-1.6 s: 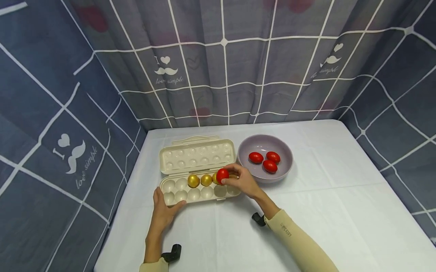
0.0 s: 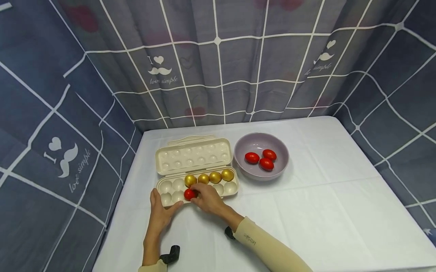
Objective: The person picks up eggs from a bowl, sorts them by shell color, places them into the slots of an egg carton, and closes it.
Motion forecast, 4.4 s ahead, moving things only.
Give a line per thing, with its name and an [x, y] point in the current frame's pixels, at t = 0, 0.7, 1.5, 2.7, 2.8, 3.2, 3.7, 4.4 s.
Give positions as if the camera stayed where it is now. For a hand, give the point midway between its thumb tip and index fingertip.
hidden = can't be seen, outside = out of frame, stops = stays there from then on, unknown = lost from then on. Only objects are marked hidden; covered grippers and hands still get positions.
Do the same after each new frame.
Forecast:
red egg: [252, 158] [252, 158] [252, 158] [249, 155] [247, 157] [244, 161] [244, 162] [247, 155]
right hand: [188, 197] [192, 189] [245, 162] [249, 154] [247, 156] [244, 162] [243, 163] [247, 156]

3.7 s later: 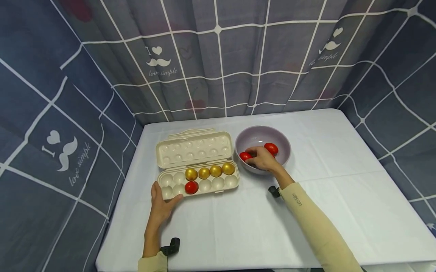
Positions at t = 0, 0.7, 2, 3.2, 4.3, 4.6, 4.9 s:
red egg: [245, 156] [248, 149] [238, 158] [204, 184] stops
right hand: [244, 157] [247, 150] [237, 159] [201, 187] [204, 182] [213, 176] [232, 167]

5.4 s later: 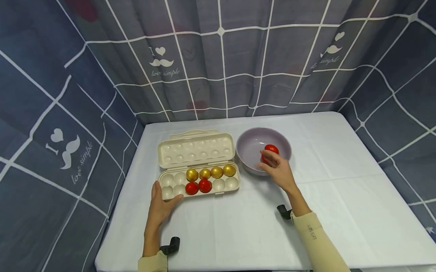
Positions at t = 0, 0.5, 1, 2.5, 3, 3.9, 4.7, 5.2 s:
red egg: [266, 159] [266, 159] [265, 155] [249, 160] [250, 156] [251, 152] [220, 175] [218, 182]
right hand: [259, 159] [263, 155] [262, 153] [247, 159] [248, 153] [250, 151] [216, 176] [212, 185]

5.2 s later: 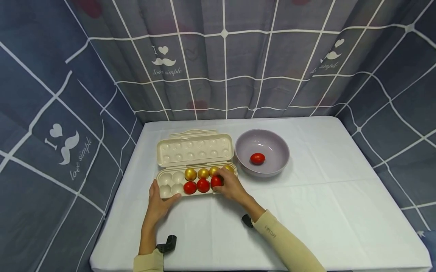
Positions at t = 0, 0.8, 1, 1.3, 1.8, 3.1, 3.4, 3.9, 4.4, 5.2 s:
red egg: [258, 159] [258, 159] [258, 159] [258, 159] [257, 155] [253, 153] [255, 147] [234, 168] [229, 183] [229, 183]
right hand: [211, 185] [223, 167] [236, 156] [257, 150] [256, 152] [252, 156] [253, 147] [231, 171] [225, 186] [225, 144]

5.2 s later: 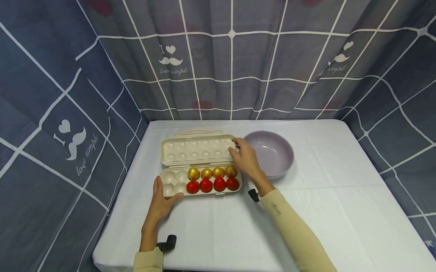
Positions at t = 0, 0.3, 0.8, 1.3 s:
cream egg carton with hinged lid: [200, 165] [200, 166] [197, 177] [203, 181]
right hand: [229, 145] [218, 135] [213, 168] [213, 189]

